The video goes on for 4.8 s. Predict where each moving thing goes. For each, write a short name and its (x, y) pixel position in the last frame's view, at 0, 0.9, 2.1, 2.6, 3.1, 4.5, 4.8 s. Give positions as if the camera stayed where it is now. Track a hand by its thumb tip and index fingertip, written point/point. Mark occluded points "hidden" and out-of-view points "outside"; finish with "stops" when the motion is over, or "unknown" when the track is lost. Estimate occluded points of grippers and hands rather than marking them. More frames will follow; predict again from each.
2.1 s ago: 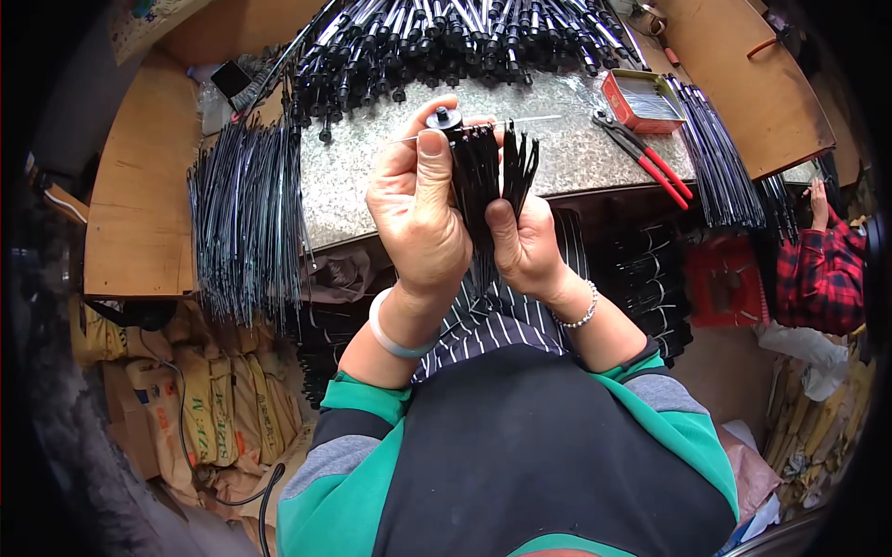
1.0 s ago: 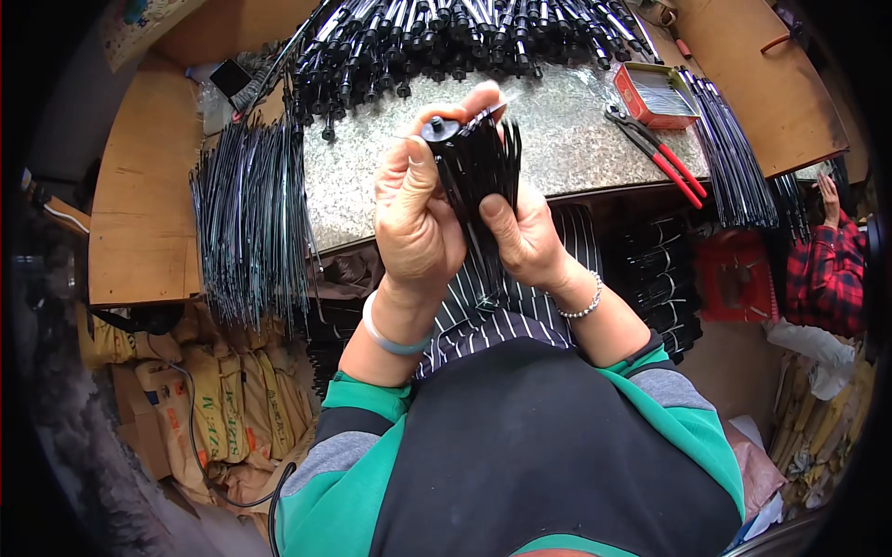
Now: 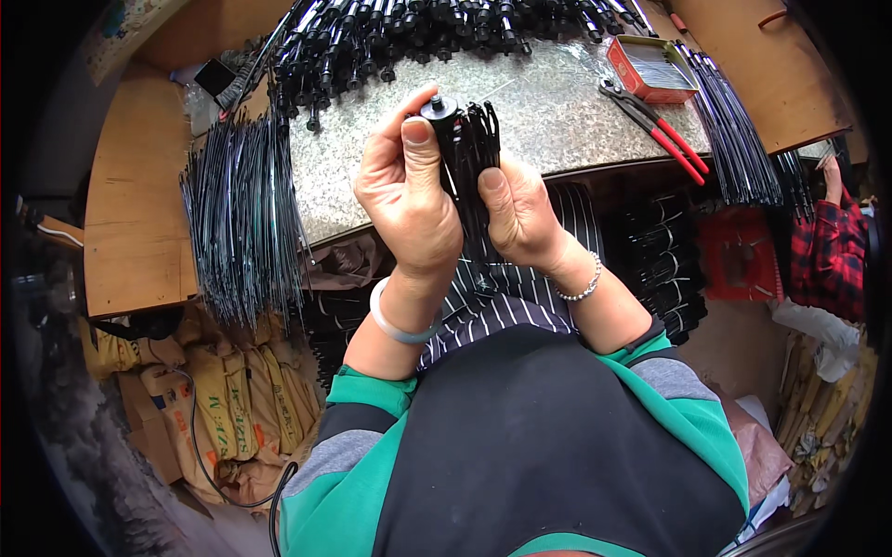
black folding umbrella frame with shaft: (466, 156) (463, 160) (471, 167) (467, 171) (466, 176) (420, 187) (405, 170)
left hand: (415, 120)/(429, 88) (421, 123)/(424, 87) (435, 145)/(438, 95) (406, 141)/(437, 98) (407, 152)/(439, 112) (475, 156)/(469, 122) (446, 143)/(450, 127)
right hand: (486, 174)/(450, 157) (473, 188)/(492, 142) (486, 176)/(474, 152) (492, 172)/(489, 165) (490, 169)/(490, 164) (620, 131)/(623, 137) (661, 144)/(670, 143)

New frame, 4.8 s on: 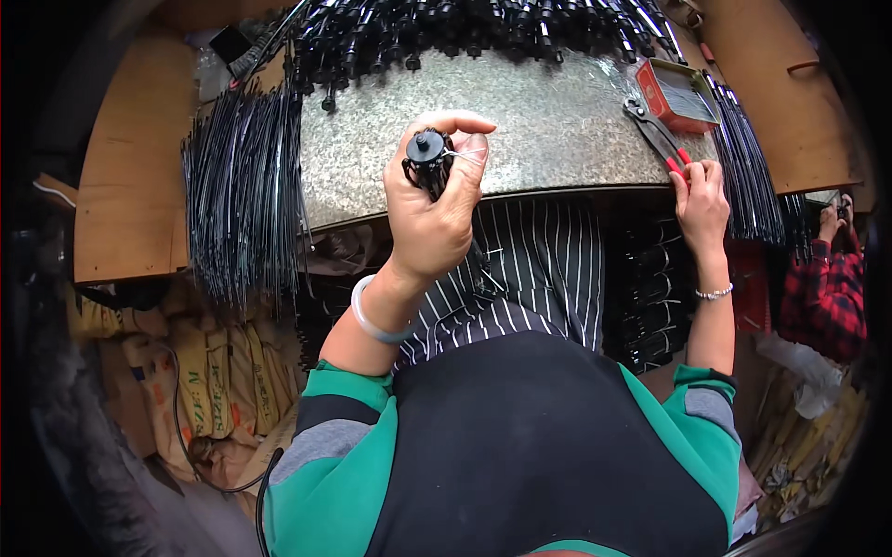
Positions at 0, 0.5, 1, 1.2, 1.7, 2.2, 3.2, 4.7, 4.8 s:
black folding umbrella frame with shaft: (431, 164) (428, 157) (431, 164) (436, 173) (424, 176) (432, 179) (444, 182) (524, 40) (542, 43)
red-handled pincers: (666, 148) (563, 198) (557, 197) (554, 228) (543, 238) (550, 215) (568, 205) (648, 123) (648, 123)
left hand: (478, 142)/(484, 127) (470, 133)/(471, 116) (475, 139)/(475, 122) (478, 144)/(477, 123) (480, 159)/(482, 139) (480, 155)/(474, 132) (480, 166)/(494, 142) (544, 21)/outside (548, 18)/outside
right hand: (678, 171)/(686, 172) (608, 276)/(609, 256) (602, 271)/(604, 248) (603, 306)/(601, 274) (586, 323)/(567, 264) (588, 283)/(580, 242) (609, 242)/(624, 232) (540, 87)/(564, 16) (542, 81)/(563, 12)

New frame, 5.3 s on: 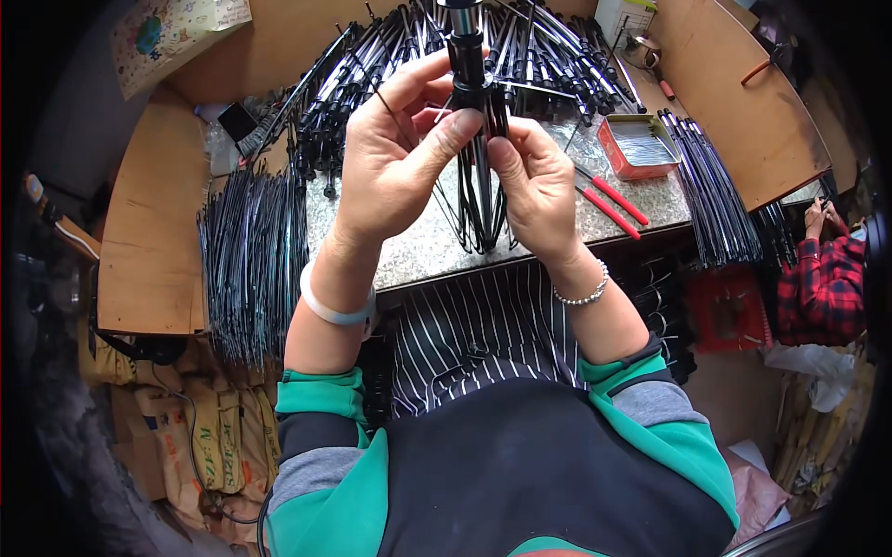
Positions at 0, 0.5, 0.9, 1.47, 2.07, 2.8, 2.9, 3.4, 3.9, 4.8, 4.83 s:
black folding umbrella frame with shaft: (478, 139) (465, 135) (455, 139) (455, 158) (454, 153) (479, 173) (475, 177) (477, 174) (487, 172) (460, 164) (460, 164)
left hand: (476, 119)/(458, 47) (463, 130)/(439, 79) (452, 141)/(437, 94) (462, 176)/(426, 133) (484, 166)/(429, 121) (433, 191)/(273, 64) (470, 192)/(353, 54) (485, 190)/(481, 118) (495, 159)/(490, 86) (496, 164)/(479, 87) (498, 163)/(479, 85)
right hand: (489, 153)/(483, 117) (483, 165)/(499, 146) (489, 195)/(496, 175) (479, 217)/(480, 180) (472, 208)/(488, 159) (495, 205)/(469, 152) (488, 207)/(460, 157) (485, 233)/(486, 199) (486, 215)/(496, 195) stops

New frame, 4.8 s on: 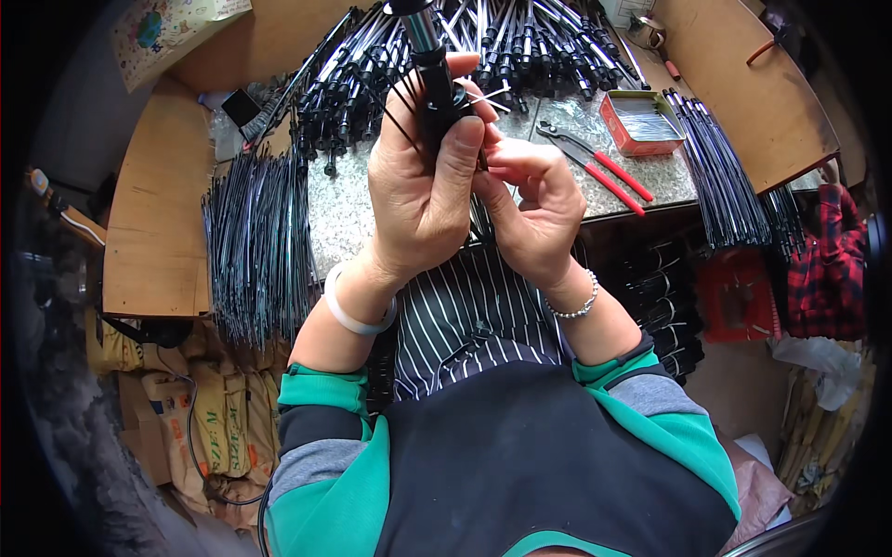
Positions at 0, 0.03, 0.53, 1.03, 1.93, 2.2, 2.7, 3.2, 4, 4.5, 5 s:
black folding umbrella frame with shaft: (446, 128) (446, 128) (430, 138) (446, 184) (462, 247) (413, 223) (407, 220) (406, 210) (416, 231) (422, 227) (437, 238)
red-handled pincers: (592, 163) (592, 163) (592, 163) (592, 163) (592, 163) (592, 163) (579, 173) (532, 227) (519, 286) (514, 272) (525, 257)
left hand: (477, 123)/(460, 50) (480, 122)/(460, 49) (475, 134)/(432, 60) (478, 184)/(447, 112) (504, 235)/(502, 210) (455, 203)/(461, 175) (444, 202)/(454, 174) (438, 196)/(448, 171) (462, 230)/(464, 188) (465, 222)/(473, 194) (466, 229)/(479, 202)
right hand: (471, 182)/(485, 167) (472, 181)/(487, 165) (495, 220)/(492, 181) (488, 271)/(493, 229) (471, 279)/(506, 213) (555, 223)/(561, 234) (596, 229)/(597, 216) (574, 270)/(559, 237) (564, 351)/(545, 323) (542, 319)/(522, 253) (558, 284)/(568, 281)

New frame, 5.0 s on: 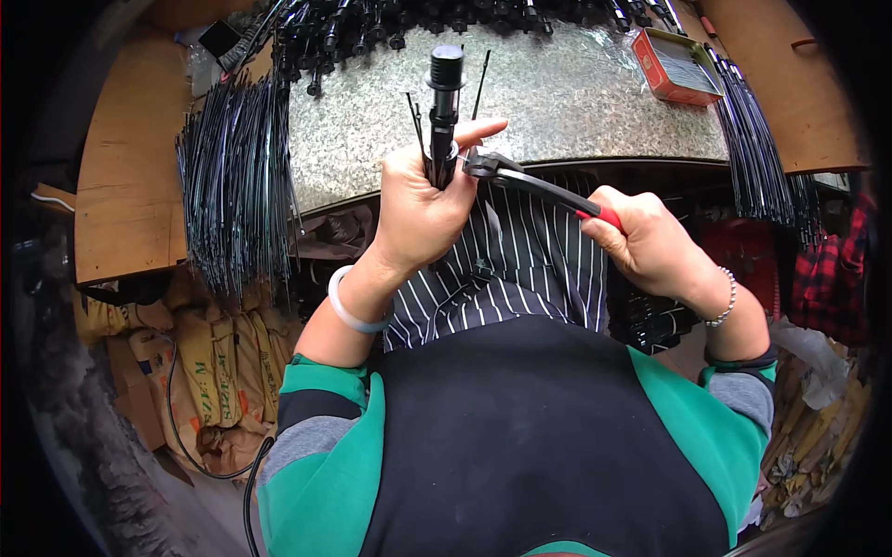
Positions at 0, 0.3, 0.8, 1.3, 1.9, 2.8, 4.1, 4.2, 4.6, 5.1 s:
black folding umbrella frame with shaft: (440, 160) (404, 144) (467, 171) hidden hidden hidden hidden hidden hidden hidden
red-handled pincers: (546, 191) (559, 109) (607, 101) (607, 101) (597, 96) (639, 103) stops
bunch of thin black umbrella ribs: hidden hidden hidden hidden hidden (352, 51) (493, 172) (514, 160) (538, 121) (488, 107)
left hand: (479, 151)/(496, 120) (453, 111)/(473, 70) (409, 72)/(423, 52) (482, 122)/(472, 82) (268, 137)/(254, 133) (338, 76)/(323, 38) (501, 297)/(505, 333) (527, 307)/(525, 332) (479, 176)/(345, 83) (453, 24)/outside
right hand: (582, 228)/(593, 225) (591, 151)/(596, 124) (495, 269)/(484, 211) (730, 151)/(738, 125) (631, 127)/(638, 94) (359, 98)/(375, 4) (541, 227)/(533, 225) (513, 250)/(500, 218) (599, 259)/(556, 229) (594, 248)/(536, 219)

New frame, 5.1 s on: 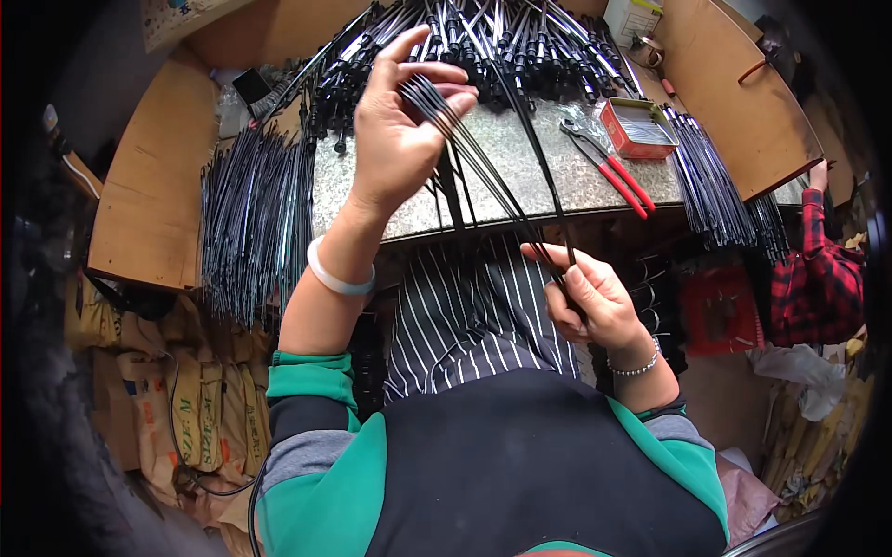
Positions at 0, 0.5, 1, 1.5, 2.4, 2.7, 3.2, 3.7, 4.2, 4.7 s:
bunch of thin black umbrella ribs: (491, 160) (422, 134) (472, 137) (468, 139) (469, 144) (463, 143) (480, 143) (539, 82) (528, 79) (501, 106)
left hand: (469, 99)/(428, 31) (406, 59)/(388, 18) (448, 79)/(421, 34) (424, 81)/(404, 39) (442, 82)/(407, 42) (443, 83)/(407, 48) (459, 71)/outside (423, 139)/(375, 95) (312, 145)/(302, 149) (379, 83)/(369, 85)
right hand: (572, 265)/(526, 251) (602, 242)/(604, 223) (548, 261)/(516, 238) (538, 262)/(513, 250) (542, 272)/(513, 253) (543, 271)/(514, 252) (561, 281)/(529, 257) (588, 172)/(550, 137) (565, 121)/(533, 96) (514, 113)/(482, 94)

